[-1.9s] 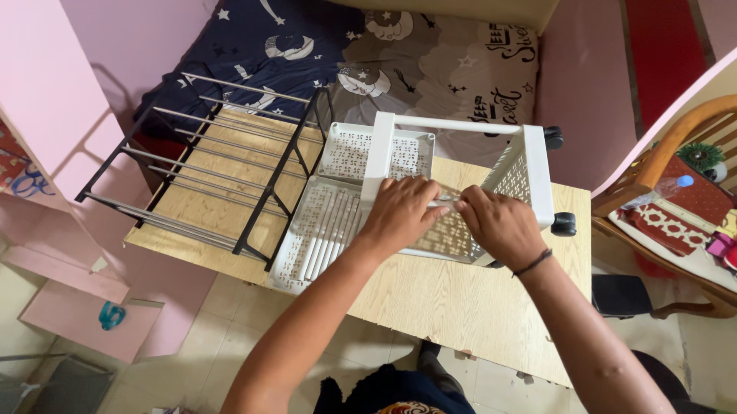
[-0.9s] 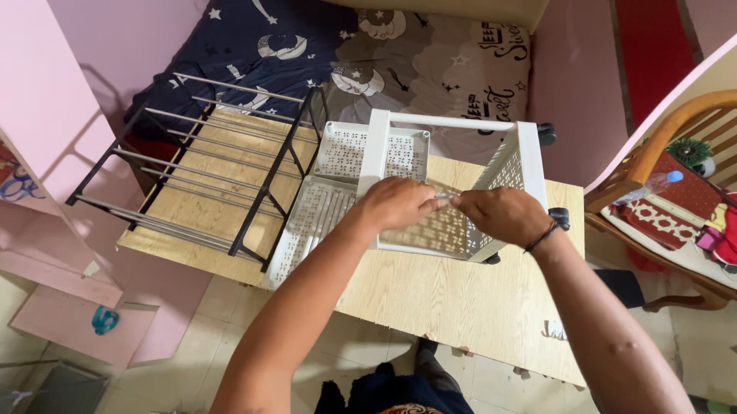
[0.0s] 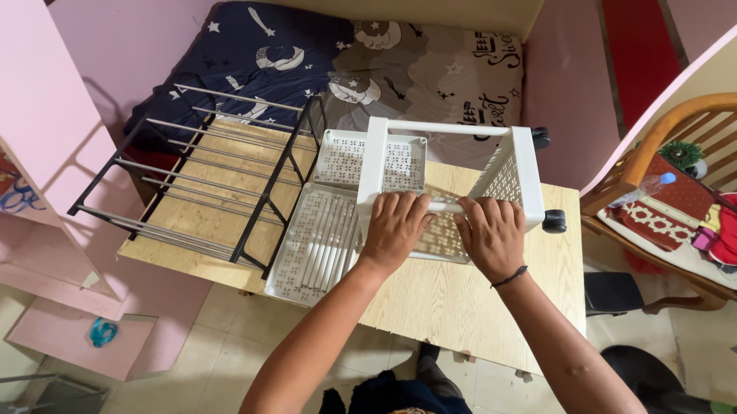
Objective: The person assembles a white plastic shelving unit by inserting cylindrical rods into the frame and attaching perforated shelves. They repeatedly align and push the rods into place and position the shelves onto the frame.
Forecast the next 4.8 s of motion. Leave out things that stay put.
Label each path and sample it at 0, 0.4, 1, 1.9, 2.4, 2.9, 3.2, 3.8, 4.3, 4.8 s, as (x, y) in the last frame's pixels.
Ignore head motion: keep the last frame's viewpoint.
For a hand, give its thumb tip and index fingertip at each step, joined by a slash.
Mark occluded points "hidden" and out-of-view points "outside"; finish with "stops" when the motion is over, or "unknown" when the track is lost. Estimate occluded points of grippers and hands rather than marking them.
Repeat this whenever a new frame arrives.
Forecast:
left hand: (433, 214)/(425, 196) (434, 209)/(419, 208) (435, 214)/(420, 215) (434, 207)/(419, 205) (433, 210)/(415, 218) (431, 207)/(424, 195) (435, 208)/(419, 204) (435, 214)/(413, 221) (431, 212)/(431, 197) (439, 211)/(424, 206)
right hand: (457, 212)/(464, 200) (451, 210)/(467, 213) (453, 203)/(467, 207) (452, 209)/(471, 210) (452, 207)/(463, 217) (457, 211)/(466, 200) (453, 210)/(466, 203) (454, 205)/(467, 208) (460, 213)/(470, 203) (454, 209)/(471, 210)

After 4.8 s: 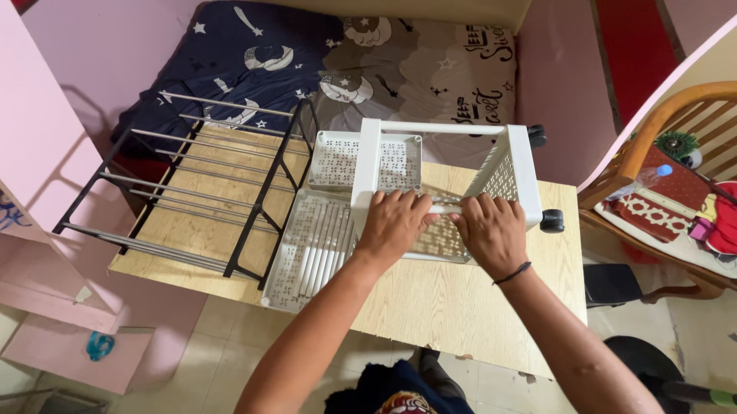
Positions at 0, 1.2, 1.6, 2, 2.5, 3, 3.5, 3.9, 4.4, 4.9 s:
left hand: (438, 212)/(422, 207) (431, 218)/(427, 202) (435, 216)/(420, 215) (437, 220)/(413, 233) (440, 223)/(424, 210) (433, 221)/(418, 214) (435, 217)/(412, 225) (430, 210)/(420, 199) (435, 213)/(420, 205) (435, 211)/(413, 218)

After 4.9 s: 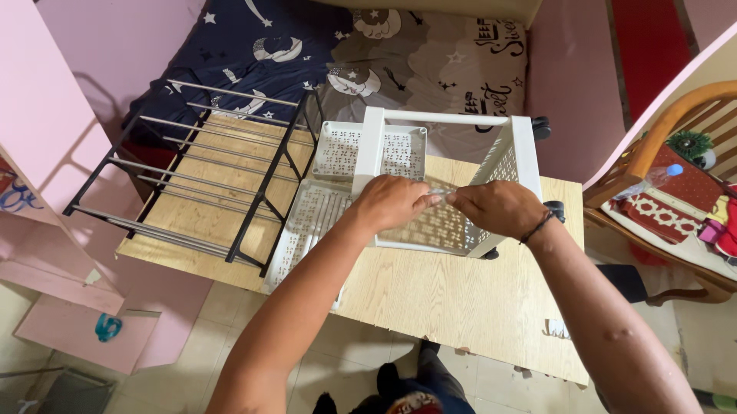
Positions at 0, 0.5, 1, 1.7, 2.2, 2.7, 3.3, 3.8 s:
left hand: (437, 201)/(415, 208) (438, 195)/(430, 179) (436, 198)/(423, 186) (432, 198)/(410, 208) (429, 202)/(423, 184) (433, 199)/(420, 190) (435, 201)/(410, 207) (432, 206)/(424, 191)
right hand: (449, 200)/(460, 207) (455, 191)/(464, 185) (450, 198)/(460, 189) (443, 193)/(455, 210) (453, 200)/(461, 190) (447, 198)/(466, 200) (449, 192)/(468, 210) (454, 209)/(464, 191)

